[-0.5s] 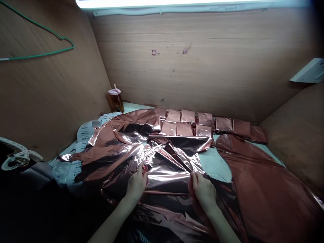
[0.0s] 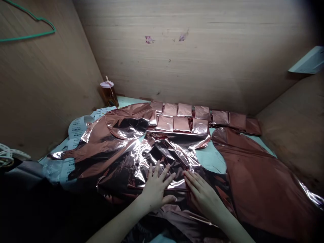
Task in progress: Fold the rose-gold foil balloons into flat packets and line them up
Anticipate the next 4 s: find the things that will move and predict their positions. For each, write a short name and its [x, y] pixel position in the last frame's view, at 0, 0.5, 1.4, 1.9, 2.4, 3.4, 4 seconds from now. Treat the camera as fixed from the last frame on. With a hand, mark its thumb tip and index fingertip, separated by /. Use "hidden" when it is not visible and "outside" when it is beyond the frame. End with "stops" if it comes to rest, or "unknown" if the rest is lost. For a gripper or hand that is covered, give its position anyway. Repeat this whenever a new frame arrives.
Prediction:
rose-gold foil balloon: [171, 165] [170, 174] [176, 176] [179, 173] [177, 171] [179, 190] [166, 194]
left hand: [178, 201]/[177, 174] [131, 198]/[150, 191] [163, 172]/[165, 162] [174, 181]/[176, 165] [174, 183]/[173, 168] [161, 187]/[171, 183] [157, 169]/[162, 160]
right hand: [191, 188]/[182, 178] [204, 206]/[190, 196] [201, 175]/[203, 182] [183, 186]/[184, 170] unknown

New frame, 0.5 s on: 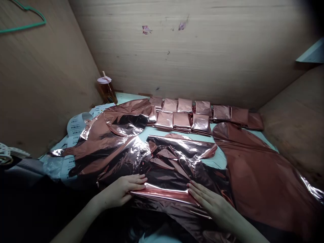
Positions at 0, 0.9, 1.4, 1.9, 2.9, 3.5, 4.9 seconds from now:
rose-gold foil balloon: [170, 169] [175, 170] [179, 168] [176, 166] [178, 185] [166, 189] [160, 193]
left hand: [131, 192]/[150, 186] [163, 167]/[165, 158] [174, 176]/[176, 160] [174, 178]/[173, 163] [160, 182]/[170, 178] [156, 164]/[161, 156] [152, 203]/[161, 192]
right hand: [203, 200]/[189, 190] [201, 170]/[203, 177] [182, 181]/[184, 165] unknown

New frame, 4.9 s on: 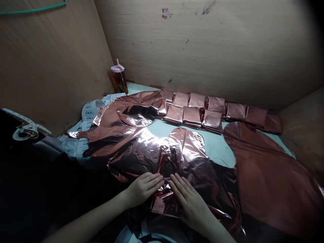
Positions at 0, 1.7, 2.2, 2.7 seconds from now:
rose-gold foil balloon: [167, 181] [223, 132] [234, 109] [237, 106]
left hand: [157, 189]/[167, 180] [155, 158]/[157, 144] [138, 145]/[138, 134] [104, 121]/[96, 122]
right hand: [175, 202]/[170, 179] [222, 140]/[217, 128] [229, 114]/[227, 108] [233, 129]/[234, 116]

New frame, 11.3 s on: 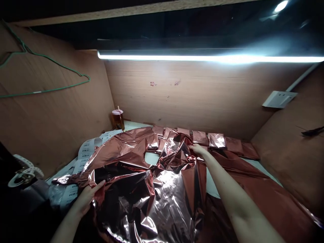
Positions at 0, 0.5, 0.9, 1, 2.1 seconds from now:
rose-gold foil balloon: [154, 192] [169, 194] [183, 195] [184, 192] [184, 199]

